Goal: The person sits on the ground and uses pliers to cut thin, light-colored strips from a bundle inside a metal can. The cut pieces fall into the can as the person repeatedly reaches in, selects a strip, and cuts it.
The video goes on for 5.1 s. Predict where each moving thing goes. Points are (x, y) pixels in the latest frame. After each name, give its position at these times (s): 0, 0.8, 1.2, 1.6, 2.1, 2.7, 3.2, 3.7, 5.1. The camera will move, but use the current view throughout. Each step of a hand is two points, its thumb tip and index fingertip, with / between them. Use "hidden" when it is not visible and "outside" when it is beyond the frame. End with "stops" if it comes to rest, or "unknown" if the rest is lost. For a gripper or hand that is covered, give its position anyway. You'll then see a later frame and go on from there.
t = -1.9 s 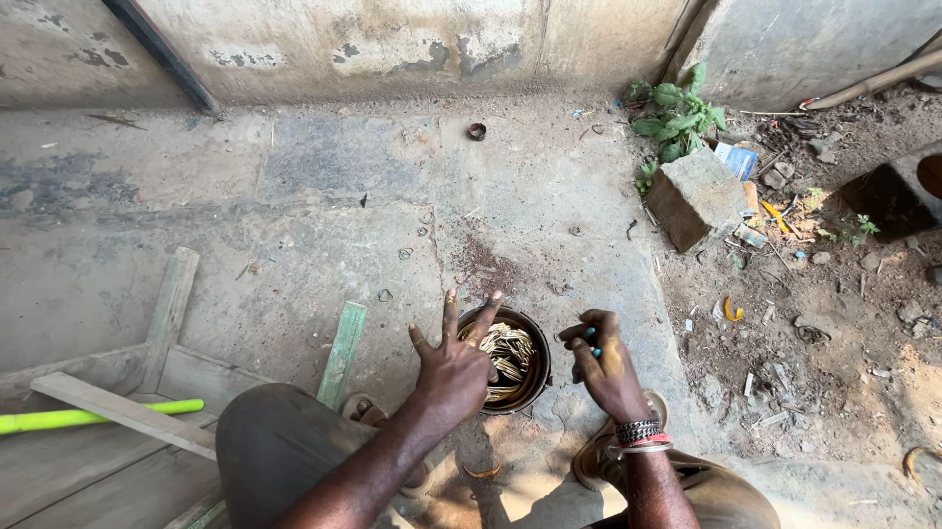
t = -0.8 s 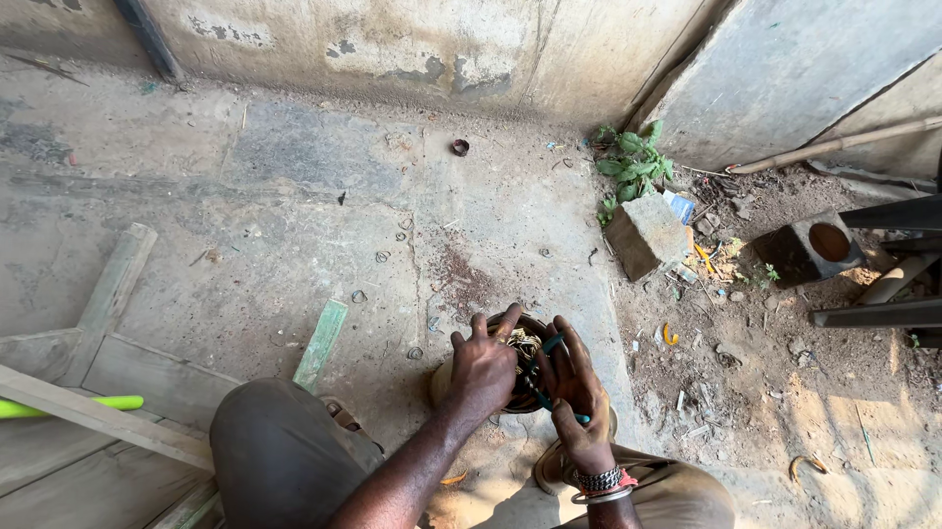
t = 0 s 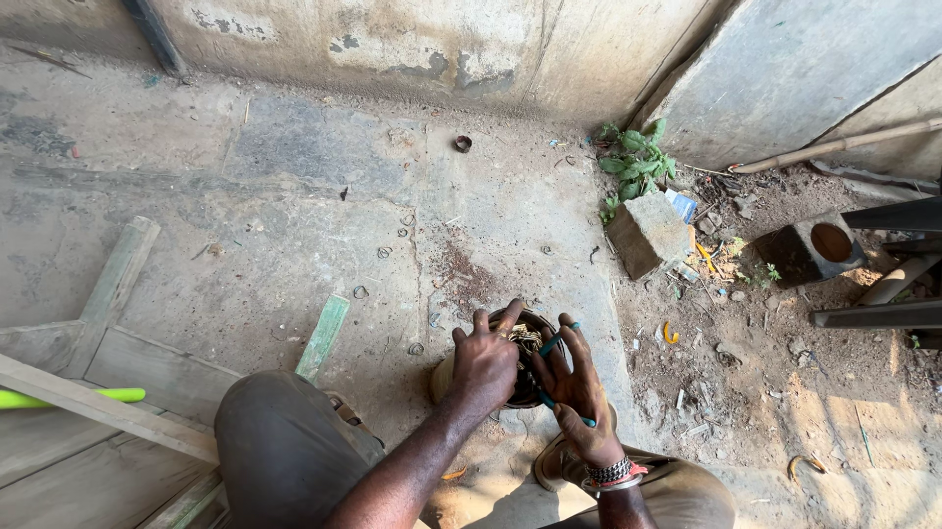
pliers with teal handles: (545, 373) (542, 366) (591, 371) (601, 376) (577, 378) (576, 377) stops
left hand: (501, 362)/(498, 370) (500, 366)/(497, 371) (502, 358)/(492, 368) (496, 360)/(506, 346) (486, 372)/(543, 324) (472, 328)/(482, 302) (505, 381)/(553, 328) (501, 339)/(537, 313) (493, 391)/(544, 329)
right hand: (557, 406)/(567, 324) (557, 365)/(571, 321) (685, 369)/(648, 374) (566, 366)/(585, 340) (542, 376)/(547, 333) (543, 373)/(543, 344) (538, 373)/(548, 334) (543, 372)/(548, 343) (543, 374)/(546, 345)

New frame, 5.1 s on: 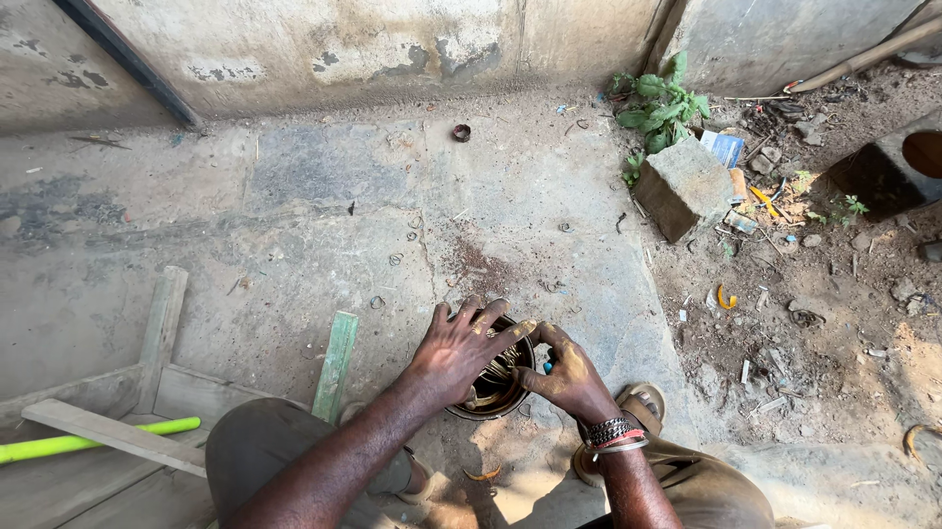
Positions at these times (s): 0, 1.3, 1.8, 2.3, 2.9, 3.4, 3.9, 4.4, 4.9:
pliers with teal handles: (549, 369) (548, 369) (598, 381) (595, 366) (599, 357) (631, 375) (497, 386) (470, 379) (471, 378)
left hand: (471, 397)/(517, 325) (457, 339)/(449, 296) (464, 373)/(479, 369) (469, 380)/(486, 370) (480, 395)/(482, 358) (472, 365)/(505, 351) (490, 357)/(464, 301) (489, 356)/(463, 307) (486, 360)/(461, 309)
right hand: (515, 376)/(522, 342) (515, 379)/(519, 343) (595, 341)/(618, 313) (598, 354)/(606, 323) (604, 351)/(608, 350) (662, 378)/(695, 332) (514, 401)/(518, 381) (493, 404)/(496, 371) (491, 403)/(494, 369)

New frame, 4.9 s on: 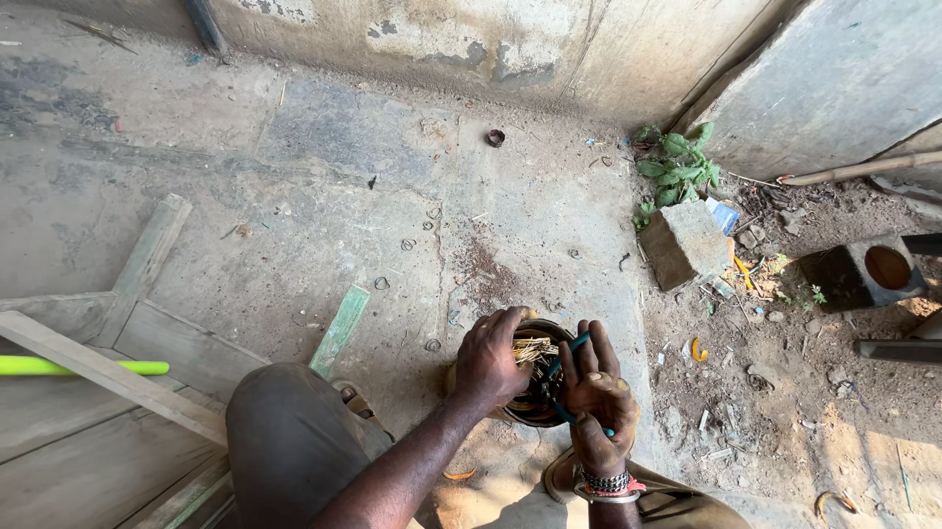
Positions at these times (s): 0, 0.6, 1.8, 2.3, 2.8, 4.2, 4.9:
pliers with teal handles: (562, 382) (549, 377) (558, 362) (561, 355) (701, 357) (629, 401) (626, 395)
round metal can with pale strips inside: (525, 373) (525, 379) (542, 411) (542, 411) (542, 411) (543, 373) (546, 377)
left hand: (532, 363)/(518, 310) (531, 367)/(524, 318) (596, 431)/(551, 299) (590, 426)/(556, 328) (563, 387)/(565, 300) (513, 362)/(525, 304) (537, 380)/(589, 322)
right hand: (578, 409)/(593, 378) (569, 422)/(573, 387) (527, 393)/(567, 319) (522, 390)/(563, 334) (666, 336)/(681, 337) (592, 378)/(582, 345) (588, 380)/(582, 349)

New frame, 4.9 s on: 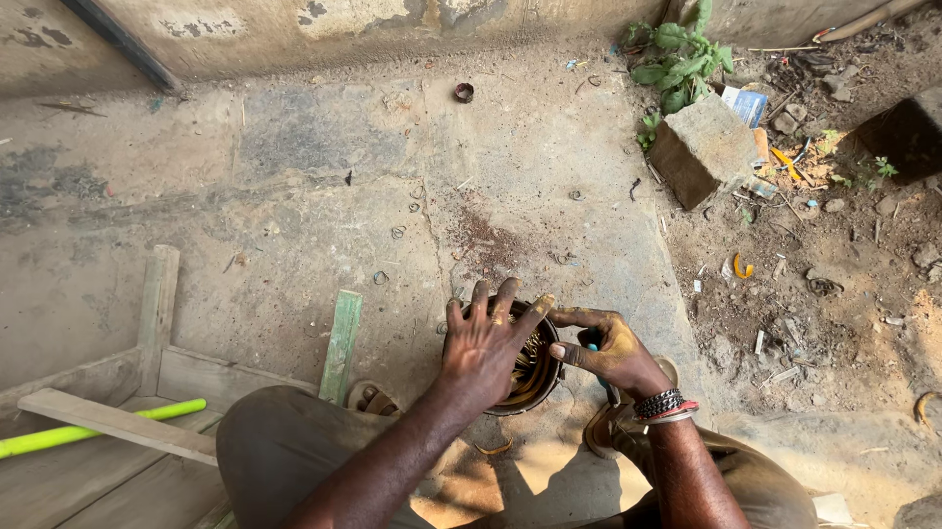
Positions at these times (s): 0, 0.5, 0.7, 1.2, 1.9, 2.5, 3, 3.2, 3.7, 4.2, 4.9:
pliers with teal handles: (599, 360) (598, 347) (596, 344) (588, 350) (604, 370) (539, 417) (519, 364) (520, 365) (522, 361) (514, 347) (587, 352)
round metal can with pale strips inside: (506, 357) (508, 359) (505, 357) (502, 356) (497, 357) (482, 380) (482, 380) (482, 380) (482, 380) (482, 380) (501, 351)
left hand: (499, 362)/(542, 290) (502, 328)/(547, 276) (507, 325)/(546, 278) (486, 373)/(531, 291) (519, 364)/(524, 301) (550, 379)/(539, 365) (540, 313)/(531, 285) (538, 315)/(531, 289) (549, 359)/(526, 297) (462, 391)/(445, 324) (491, 357)/(529, 283)
right hand: (552, 352)/(548, 317) (559, 352)/(557, 320) (559, 350)/(556, 320) (552, 348)/(546, 319) (587, 353)/(596, 287) (574, 428)/(585, 421) (529, 426)/(542, 414) (525, 421)/(536, 407) (519, 396)/(531, 365) (482, 350)/(498, 322) (553, 338)/(559, 328)

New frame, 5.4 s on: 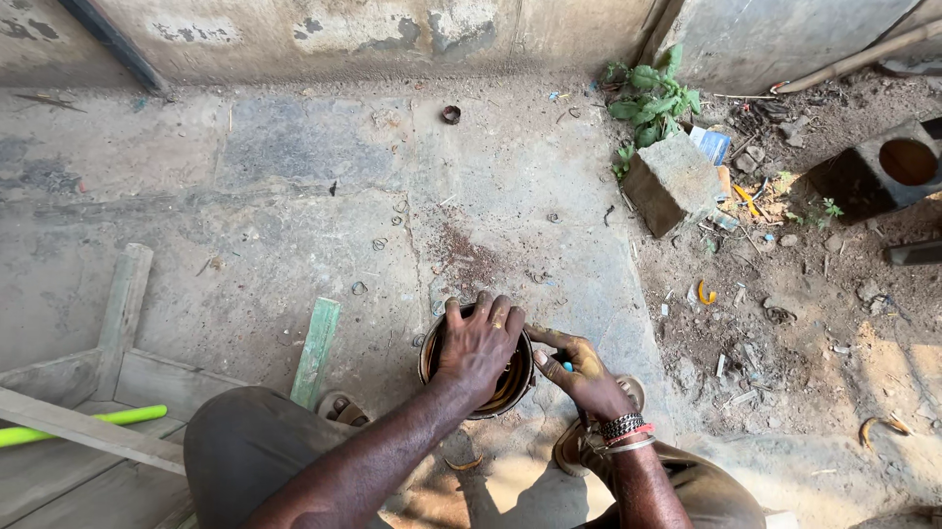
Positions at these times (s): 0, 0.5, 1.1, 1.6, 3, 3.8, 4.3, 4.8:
pliers with teal handles: (573, 378) (573, 376) (573, 380) (580, 385) (576, 372) (567, 388) (518, 372) (497, 372)
left hand: (480, 356)/(513, 309) (486, 379)/(518, 300) (434, 379)/(474, 306) (469, 380)/(510, 298) (484, 391)/(534, 309) (510, 357)/(509, 324) (508, 364)/(500, 351) (511, 344)/(501, 338)
right hand: (534, 361)/(527, 332) (533, 360)/(524, 337) (532, 359)/(524, 334) (536, 358)/(526, 332) (543, 353)/(541, 312) (606, 378)/(643, 356) (495, 367)/(526, 348) (499, 410)/(502, 399)

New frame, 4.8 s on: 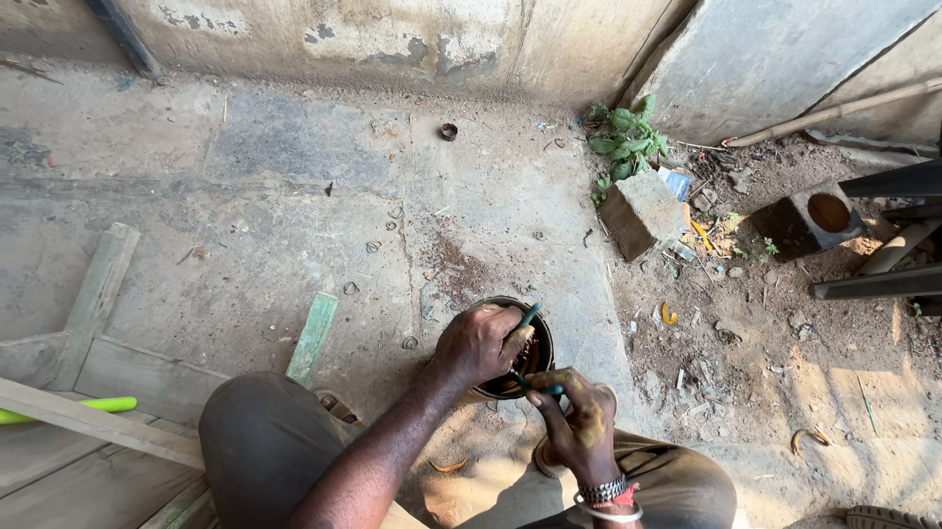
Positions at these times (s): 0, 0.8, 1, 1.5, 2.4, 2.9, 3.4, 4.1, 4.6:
pliers with teal handles: (523, 357) (521, 363) (521, 361) (516, 366) (544, 365) (580, 375) (588, 384) (590, 357) (586, 367)
round metal can with pale strips inside: (499, 350) (499, 350) (499, 350) (499, 350) (499, 350) (499, 350) (510, 387) (526, 337) (512, 337)
left hand: (534, 333)/(519, 329) (521, 333)/(516, 315) (518, 331)/(515, 310) (526, 332)/(515, 313) (519, 304)/(505, 284) (462, 311)/(449, 290) (483, 345)/(497, 325) (501, 290)/(479, 252) (476, 313)/(497, 282)
right hand: (530, 389)/(533, 379) (531, 404)/(536, 389) (535, 406)/(537, 389) (517, 394)/(542, 336) (551, 321)/(577, 347) (542, 319)/(533, 293) (554, 366)/(553, 343) (558, 369)/(561, 299) (551, 388)/(556, 345)

